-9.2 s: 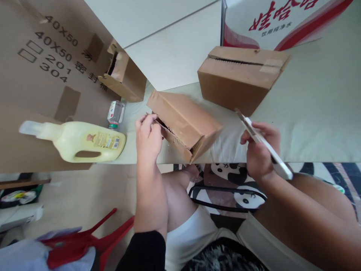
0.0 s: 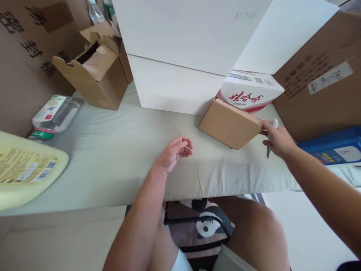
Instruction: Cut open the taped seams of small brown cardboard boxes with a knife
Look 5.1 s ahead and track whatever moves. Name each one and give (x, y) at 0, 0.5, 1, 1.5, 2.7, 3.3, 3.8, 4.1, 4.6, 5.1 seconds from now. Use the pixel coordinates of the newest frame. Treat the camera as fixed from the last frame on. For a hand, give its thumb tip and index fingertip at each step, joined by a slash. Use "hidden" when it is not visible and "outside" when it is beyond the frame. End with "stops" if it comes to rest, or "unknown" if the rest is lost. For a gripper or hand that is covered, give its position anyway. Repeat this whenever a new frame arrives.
small brown taped cardboard box: (230, 123) (220, 133) (205, 146) (206, 147) (192, 135) (196, 132) (217, 137) (220, 137) (226, 140) (221, 142)
white utility knife: (272, 134) (264, 150) (253, 174) hidden (282, 175) (249, 168) (250, 165) (251, 160) (258, 163) (255, 163)
left hand: (190, 142)/(189, 144) (187, 144)/(186, 147) (179, 139)/(176, 121) (184, 141)/(182, 123) (160, 133)/(159, 120) (176, 151)/(181, 140) (204, 144)/(194, 138) (200, 145)/(194, 146) (213, 156)/(199, 136) (207, 145)/(196, 133)

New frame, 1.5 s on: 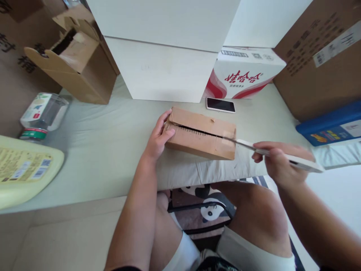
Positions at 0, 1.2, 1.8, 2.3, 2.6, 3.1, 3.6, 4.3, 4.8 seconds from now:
small brown taped cardboard box: (201, 134) (186, 124) (184, 120) (206, 123) (209, 123) (216, 125) (210, 128) (211, 123) (209, 131)
white utility knife: hidden (280, 155) (244, 151) (246, 148) (248, 143) (256, 146) (252, 146) (255, 147) (258, 145)
left hand: (174, 129)/(172, 111) (150, 123)/(148, 109) (165, 139)/(173, 129) (196, 131)/(187, 126) (194, 132)/(189, 135) (205, 141)/(191, 123) (200, 132)/(190, 121) (200, 134)/(187, 132) (183, 128)/(174, 121)

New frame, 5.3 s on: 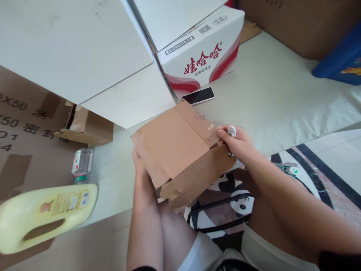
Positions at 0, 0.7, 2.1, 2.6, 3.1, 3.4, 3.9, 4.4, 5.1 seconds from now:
small brown taped cardboard box: (182, 154) (180, 134) (255, 97) (204, 19) hidden hidden hidden hidden hidden
brown cardboard box with rounded tabs: (87, 126) (87, 126) (87, 126) (87, 126) (87, 126) (91, 129) (107, 132) (162, 156) (174, 162)
white utility knife: (231, 134) (228, 139) (346, 161) (204, 135) (149, 125) (76, 145) (79, 140) (174, 182) (201, 171)
right hand: (216, 132)/(215, 137) (209, 136)/(218, 135) (302, 136)/(345, 148) unknown

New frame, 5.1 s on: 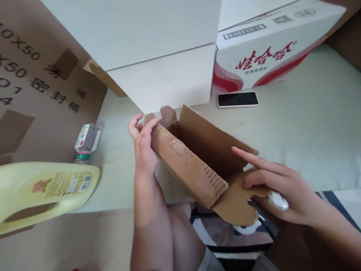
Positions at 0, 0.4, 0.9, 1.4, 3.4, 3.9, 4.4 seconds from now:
brown cardboard box with rounded tabs: (200, 166) (197, 153) (196, 156) hidden (223, 170) (225, 176) (228, 190)
white utility knife: (276, 199) (277, 167) (276, 166) (265, 181) (248, 170) (246, 179) (249, 166)
left hand: (143, 129)/(159, 128) (149, 134)/(151, 137) (166, 130)/(171, 130) unknown
right hand: (252, 187)/(248, 189) (246, 159)/(262, 133) (246, 158)/(237, 159) (246, 180)/(229, 151) (238, 174)/(236, 163) (229, 179)/(233, 175) (228, 163)/(229, 156)

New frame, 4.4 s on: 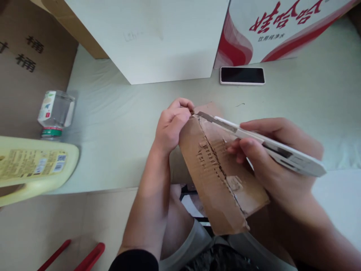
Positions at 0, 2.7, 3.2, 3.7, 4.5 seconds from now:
brown cardboard box with rounded tabs: (221, 172) (174, 157) (198, 116) (203, 119) (207, 112)
white utility knife: (262, 145) (243, 163) hidden hidden hidden
right hand: (236, 141)/(237, 133) (239, 168)/(214, 163) (224, 148)/(236, 127) (230, 137)/(235, 130) (241, 131)/(242, 126)

